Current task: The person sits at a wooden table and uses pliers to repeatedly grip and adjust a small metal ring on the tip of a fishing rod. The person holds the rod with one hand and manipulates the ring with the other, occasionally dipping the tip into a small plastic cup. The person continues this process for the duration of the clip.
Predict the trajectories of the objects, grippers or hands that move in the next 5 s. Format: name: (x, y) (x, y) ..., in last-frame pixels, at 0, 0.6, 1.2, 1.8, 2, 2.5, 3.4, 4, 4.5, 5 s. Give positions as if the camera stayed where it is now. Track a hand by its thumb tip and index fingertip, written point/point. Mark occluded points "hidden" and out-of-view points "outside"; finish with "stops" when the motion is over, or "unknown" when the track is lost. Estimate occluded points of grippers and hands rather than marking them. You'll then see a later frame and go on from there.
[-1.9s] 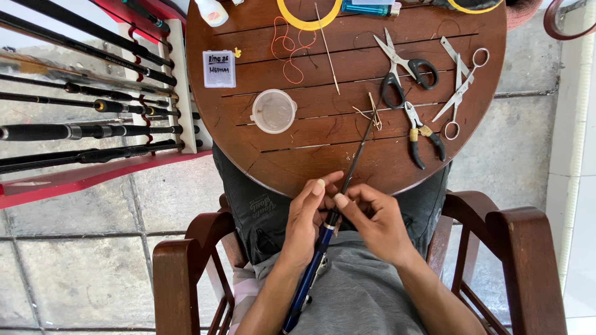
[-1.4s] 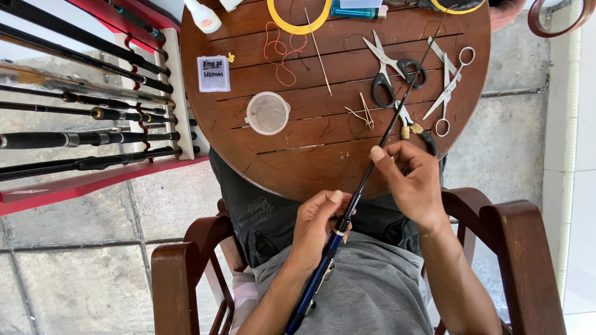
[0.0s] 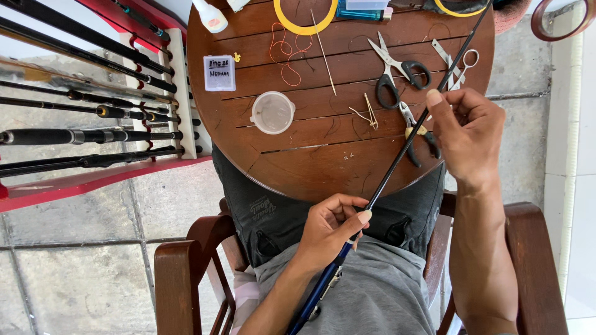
blue and black telescopic fishing rod: (373, 200) (374, 200) (334, 194) (319, 175) (320, 175) (320, 174) (308, 174) (259, 170) stops
silver nail clipper: hidden hidden hidden (381, 166) (377, 153) (370, 153) (366, 154) (302, 128) (285, 123) (282, 124)
left hand: (368, 217)/(368, 206) (370, 217)/(376, 204) (337, 205)/(340, 173) (316, 187)/(324, 174) (317, 186)/(324, 172) (317, 185)/(325, 174) (306, 186)/(314, 173) (258, 180)/(266, 166) stops
right hand: (432, 92)/(434, 112) (429, 99)/(432, 118) (347, 168)/(344, 168) (378, 163)/(375, 164) (377, 164)/(400, 132) (366, 161)/(381, 151) (365, 161)/(379, 153) (297, 137)/(307, 128) (279, 130)/(286, 123) (277, 131)/(285, 124)

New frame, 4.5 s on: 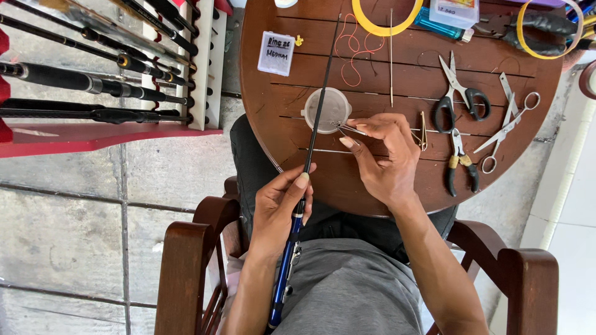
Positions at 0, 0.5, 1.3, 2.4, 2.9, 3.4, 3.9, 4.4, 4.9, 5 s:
blue and black telescopic fishing rod: (306, 168) (308, 168) (345, 186) (381, 206) stops
silver nail clipper: (354, 130) (350, 130) (394, 189) (413, 227) stops
left hand: (304, 179)/(313, 166) (305, 181)/(315, 168) (343, 197)/(351, 190) (379, 218)/(386, 211) stops
right hand: (344, 135)/(357, 131) (341, 135)/(355, 131) (385, 202)/(412, 198) (408, 244)/(436, 237) (405, 241)/(430, 231) (407, 241)/(430, 231) (404, 241)/(428, 230) (405, 243)/(431, 232) stops

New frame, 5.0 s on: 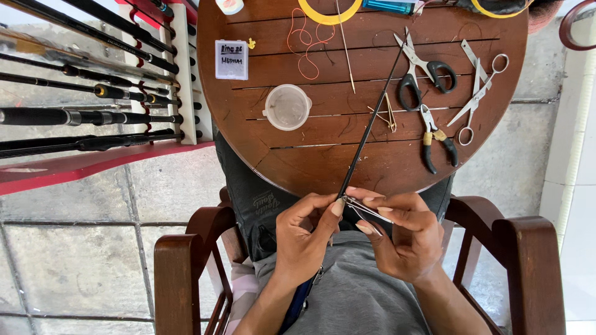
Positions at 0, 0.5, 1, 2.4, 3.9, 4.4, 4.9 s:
silver nail clipper: (368, 210) (369, 211) (374, 210) hidden hidden (396, 159) (393, 157)
left hand: (339, 205)/(344, 200) (340, 204)/(345, 201) (339, 205)/(345, 202) (322, 186)/(345, 181) (337, 198)/(340, 181) stops
right hand: (366, 228)/(383, 213) (367, 229)/(386, 215) (370, 230)/(398, 220) (369, 200)/(363, 194) (402, 174)/(401, 189) (396, 167)/(415, 135) (387, 170)/(404, 151)

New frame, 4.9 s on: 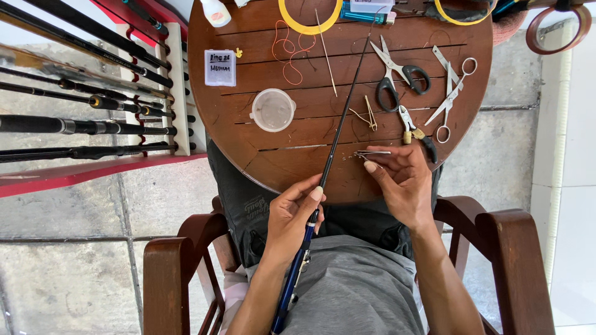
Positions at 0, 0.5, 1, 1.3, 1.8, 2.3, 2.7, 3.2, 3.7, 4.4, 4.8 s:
blue and black telescopic fishing rod: (322, 181) (322, 181) (322, 182) (322, 181) (321, 180) (321, 180) (320, 180) (299, 176) (256, 167) stops
silver nail clipper: (373, 154) (369, 158) (369, 159) (368, 155) (368, 155) (368, 155) (368, 157) (350, 145) (288, 122) (281, 122) (282, 122)
left hand: (319, 192)/(321, 175) (319, 192)/(322, 175) (319, 193)/(322, 176) (319, 192)/(321, 175) (318, 191)/(320, 176) (317, 191)/(320, 175) (315, 191)/(318, 176) (296, 187)/(298, 170) (252, 179)/(254, 162) stops
right hand: (368, 165)/(383, 147) (363, 167)/(377, 157) (361, 168)/(374, 157) (361, 162)/(375, 152) (364, 163)/(375, 152) (365, 163)/(375, 152) (364, 164)/(375, 154) (347, 154)/(362, 143) (282, 131)/(295, 124) (275, 129)/(285, 125) (277, 128)/(286, 124)

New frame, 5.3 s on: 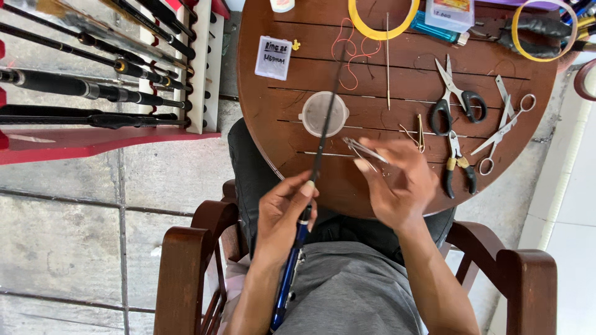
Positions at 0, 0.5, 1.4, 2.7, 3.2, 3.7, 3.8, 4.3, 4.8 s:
blue and black telescopic fishing rod: (314, 177) (370, 203) (382, 207) (383, 207) (384, 206) (381, 207) (382, 207) (380, 206) (376, 212)
silver nail clipper: (366, 151) (412, 227) (416, 231) (410, 230) (408, 230) (419, 233) (419, 233) (421, 233) hidden
left hand: (309, 188)/(314, 174) (366, 216)/(373, 207) (378, 220)/(385, 207) (382, 219)/(387, 207) (384, 218)/(389, 208) (378, 220)/(385, 213) (380, 219)/(386, 213) (377, 219)/(384, 211) (364, 201)/(382, 197)
right hand: (353, 160)/(374, 156) (408, 239)/(436, 243) (410, 246)/(438, 246) (403, 244)/(432, 243) (400, 245)/(431, 244) (410, 250)/(444, 247) (410, 251)/(442, 249) (412, 251)/(446, 250) (411, 224)/(399, 215)

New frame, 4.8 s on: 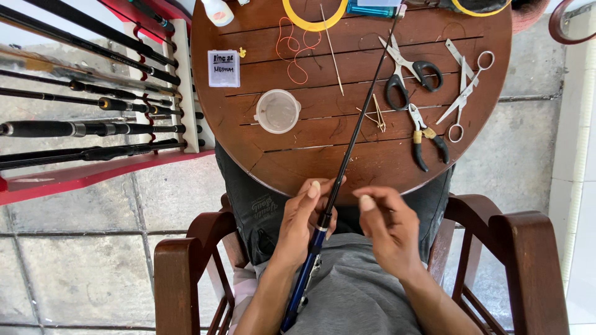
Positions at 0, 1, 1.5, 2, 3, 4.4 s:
blue and black telescopic fishing rod: (333, 195) (356, 196) (326, 183) (323, 181) stops
silver nail clipper: hidden hidden (393, 163) (369, 165) (374, 159) (368, 159)
left hand: (316, 186)/(341, 180) (351, 209)/(357, 189) (323, 195)/(327, 175) stops
right hand: (365, 202)/(355, 195) (364, 180)/(364, 186) (388, 166)/(395, 149) (359, 176)/(376, 163) (367, 168)/(383, 158) (361, 168)/(376, 158)

